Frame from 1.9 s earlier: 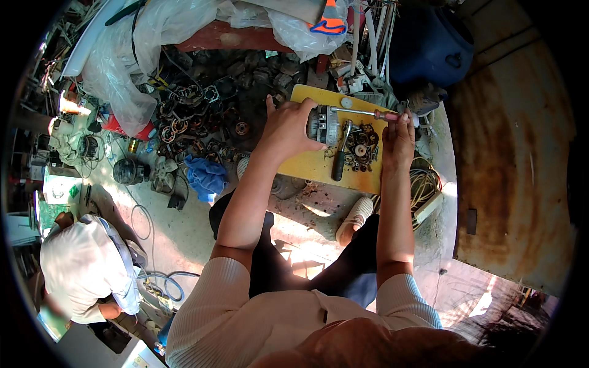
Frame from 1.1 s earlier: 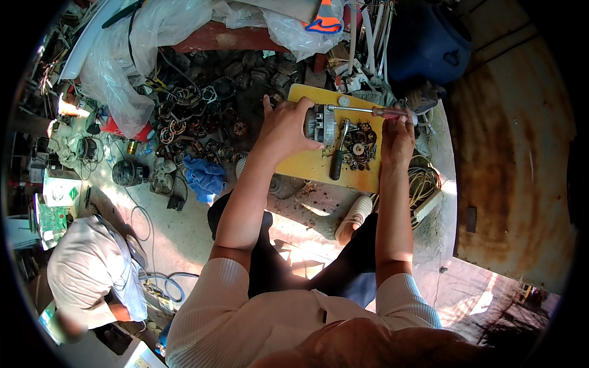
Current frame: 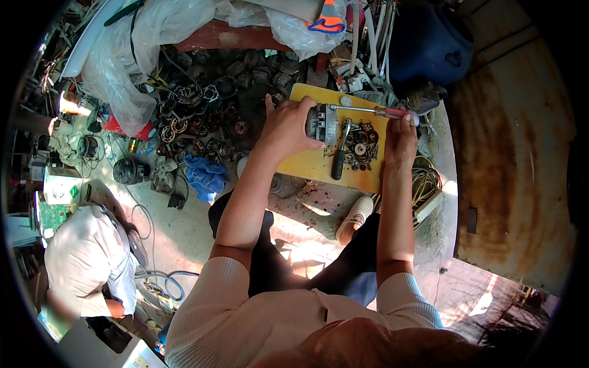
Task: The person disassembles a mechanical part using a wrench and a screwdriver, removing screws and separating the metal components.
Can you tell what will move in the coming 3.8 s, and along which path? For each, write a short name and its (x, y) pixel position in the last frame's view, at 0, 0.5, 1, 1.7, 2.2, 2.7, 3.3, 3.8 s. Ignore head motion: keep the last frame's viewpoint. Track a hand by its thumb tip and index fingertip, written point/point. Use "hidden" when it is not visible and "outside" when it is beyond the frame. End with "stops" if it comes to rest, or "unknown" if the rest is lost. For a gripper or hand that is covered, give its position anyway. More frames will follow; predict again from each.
left hand: (318, 146)/(311, 106) (317, 146)/(311, 105) (317, 146)/(311, 105) (312, 108)/(309, 106) stops
right hand: (408, 116)/(405, 108) (405, 115)/(402, 112) (404, 113)/(404, 111) (402, 113)/(396, 118) (401, 114)/(398, 118) (404, 115)/(404, 110) stops

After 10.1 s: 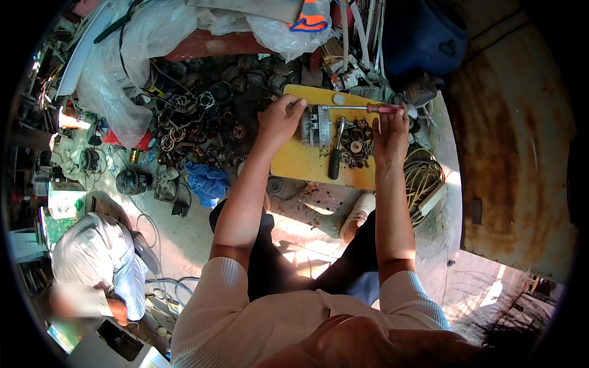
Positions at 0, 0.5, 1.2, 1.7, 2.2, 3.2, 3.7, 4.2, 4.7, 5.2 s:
red-handled screwdriver: (364, 108) (366, 110) (352, 149) (343, 147) (370, 148) (397, 125) (386, 123) (364, 117) (362, 110) (363, 105)
left hand: (304, 103)/(295, 102) (304, 107)/(299, 106) (299, 100)/(298, 103) (303, 107)/(299, 108) (302, 105)/(299, 103) (318, 144)/(310, 93) (314, 153)/(308, 110) (313, 123)/(304, 106) (314, 113)/(301, 101) (315, 140)/(299, 99)
right hand: (400, 111)/(401, 104) (402, 114)/(400, 110) (337, 109)/(335, 111) (333, 105)/(332, 112) (358, 109)/(360, 119) (432, 117)/(408, 121) (422, 113)/(402, 122) (402, 111)/(380, 118) (400, 108)/(378, 113) (396, 102)/(387, 106)

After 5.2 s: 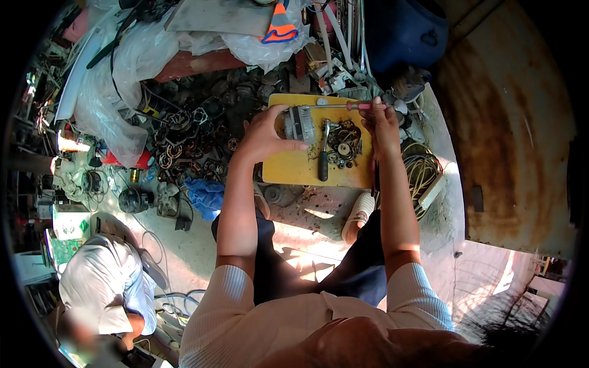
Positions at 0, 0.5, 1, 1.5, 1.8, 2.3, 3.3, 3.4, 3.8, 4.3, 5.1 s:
left hand: (301, 145)/(282, 107) (301, 149)/(283, 106) (301, 149)/(284, 107) (303, 148)/(284, 106) (300, 148)/(284, 107) (300, 156)/(286, 113) stops
right hand: (377, 99)/(369, 104) (380, 98)/(376, 94) (380, 101)/(379, 94) (381, 100)/(381, 96) stops

